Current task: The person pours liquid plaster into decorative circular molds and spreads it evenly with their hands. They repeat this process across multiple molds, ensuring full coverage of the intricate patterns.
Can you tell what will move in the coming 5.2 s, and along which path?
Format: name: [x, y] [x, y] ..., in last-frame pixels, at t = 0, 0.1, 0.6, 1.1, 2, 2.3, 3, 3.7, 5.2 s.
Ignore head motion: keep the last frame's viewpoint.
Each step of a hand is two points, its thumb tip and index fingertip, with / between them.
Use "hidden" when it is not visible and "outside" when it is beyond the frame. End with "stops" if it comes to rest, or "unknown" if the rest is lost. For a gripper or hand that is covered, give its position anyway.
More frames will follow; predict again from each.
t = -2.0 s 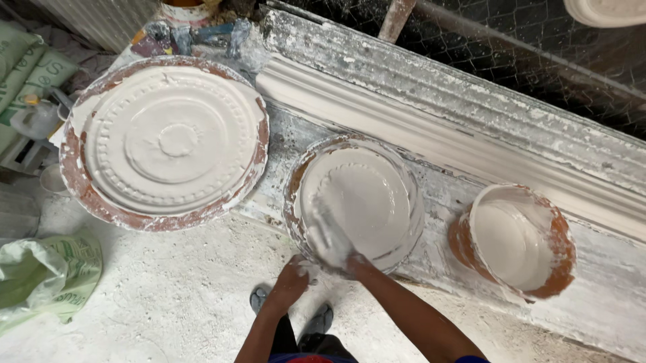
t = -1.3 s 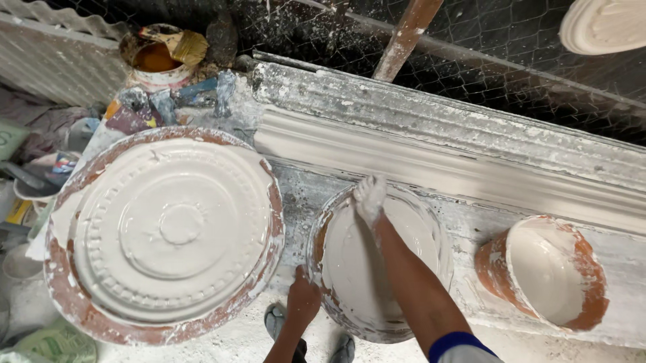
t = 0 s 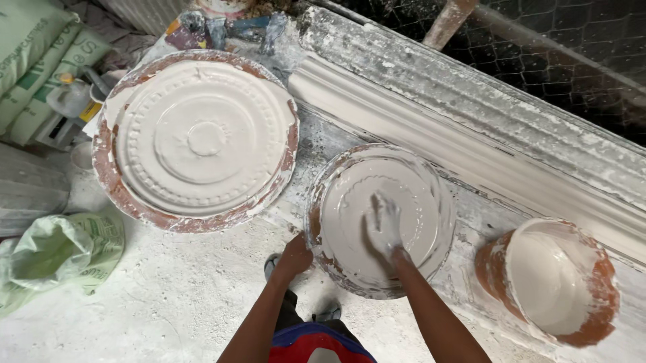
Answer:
small round plaster mold: [381, 220] [380, 221] [373, 219] [375, 216] [372, 210] [385, 198] [371, 217] [372, 213] [377, 214]
left hand: [308, 248]/[308, 233] [308, 250]/[307, 235] [308, 252]/[308, 236] [309, 252]/[307, 239] [316, 253]/[317, 243] [321, 248]/[321, 240] [321, 255]/[315, 258] [320, 255]/[317, 255] [325, 263]/[323, 263]
right hand: [371, 211]/[378, 194] [357, 208]/[371, 186] [316, 188]/[337, 166] [340, 151]/[363, 134] [347, 179]/[365, 164] [348, 172]/[365, 157] [318, 167]/[345, 150] [317, 161]/[344, 150] [300, 173]/[319, 148]

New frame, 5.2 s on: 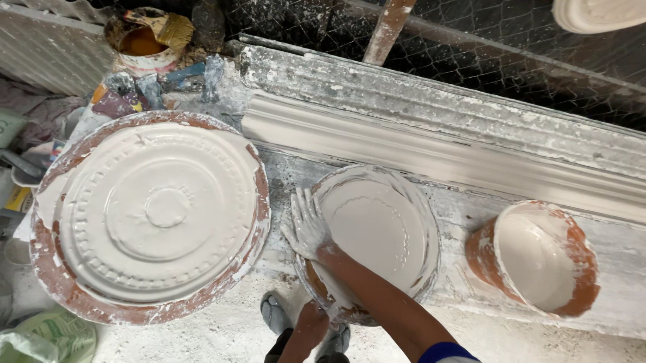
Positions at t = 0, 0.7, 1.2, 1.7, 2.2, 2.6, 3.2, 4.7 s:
small round plaster mold: [367, 244] [367, 246] [368, 244] [367, 244] [368, 246] [369, 242] [366, 243] [383, 228]
large round plaster mold: [154, 215] [154, 215] [154, 215] [154, 215] [154, 215] [154, 215] [154, 215] [184, 229]
left hand: [330, 312]/[327, 311] [334, 310]/[332, 308] [334, 307]/[332, 306] [330, 308]/[327, 308] [326, 315]/[328, 310] [329, 316]/[332, 315] [328, 324]/[324, 318] [70, 309]/[64, 287]
right hand: [282, 227]/[296, 196] [307, 186]/[328, 167] [341, 197]/[356, 173] [364, 194]/[362, 168] [366, 200]/[380, 175] [419, 250]/[438, 224] [361, 334]/[361, 296] [159, 214]/[163, 183]

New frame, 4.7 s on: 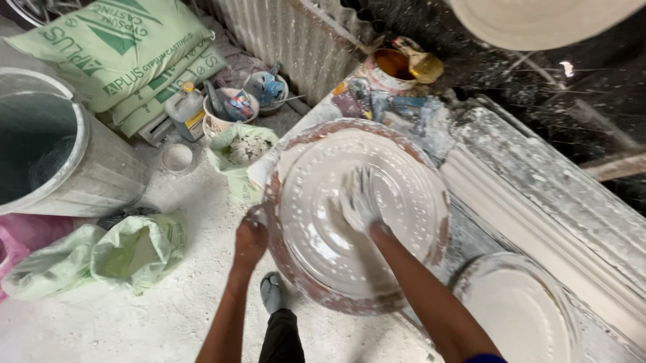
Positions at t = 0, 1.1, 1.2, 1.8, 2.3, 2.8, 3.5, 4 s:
large round plaster mold: [355, 215] [355, 204] [354, 203] [347, 200] [347, 197] [348, 192] [351, 191] [356, 193]
left hand: [256, 226]/[257, 207] [256, 219]/[265, 210] [257, 215]/[265, 205] [259, 211]/[262, 203] [257, 206]/[260, 196] [263, 232]/[259, 207] [261, 222]/[258, 212] [262, 227]/[273, 212]
right hand: [344, 192]/[358, 170] [291, 140]/[297, 121] [308, 124]/[319, 106] [411, 174]/[431, 157] [393, 238]/[417, 228] [376, 239]/[406, 224] [390, 247]/[420, 233] [281, 203]/[304, 183]

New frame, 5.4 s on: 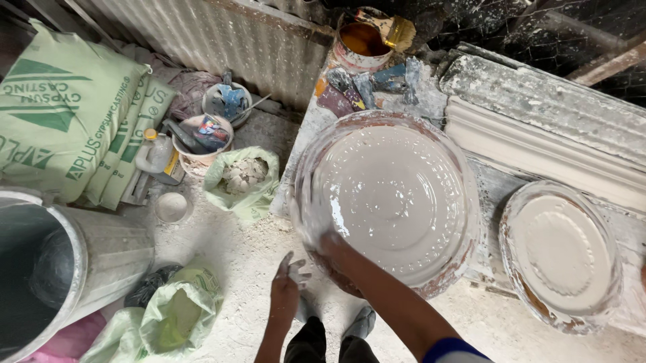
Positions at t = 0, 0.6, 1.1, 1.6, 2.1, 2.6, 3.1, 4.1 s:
large round plaster mold: [387, 204] [387, 204] [388, 207] [391, 211] [397, 215] [406, 214] [389, 213] [378, 207]
left hand: [294, 270]/[293, 252] [294, 262]/[291, 246] [308, 262]/[299, 240] [310, 264]/[302, 242] [304, 268]/[304, 249] [290, 280]/[283, 271] [329, 306]/[321, 279] [332, 284]/[327, 272]
right hand: [292, 203]/[305, 174] [287, 187]/[308, 162] [333, 141]/[355, 127] [328, 143]/[346, 122] [356, 117]/[374, 96] [308, 229]/[293, 206] [353, 227]/[358, 242] [444, 261]/[443, 268]

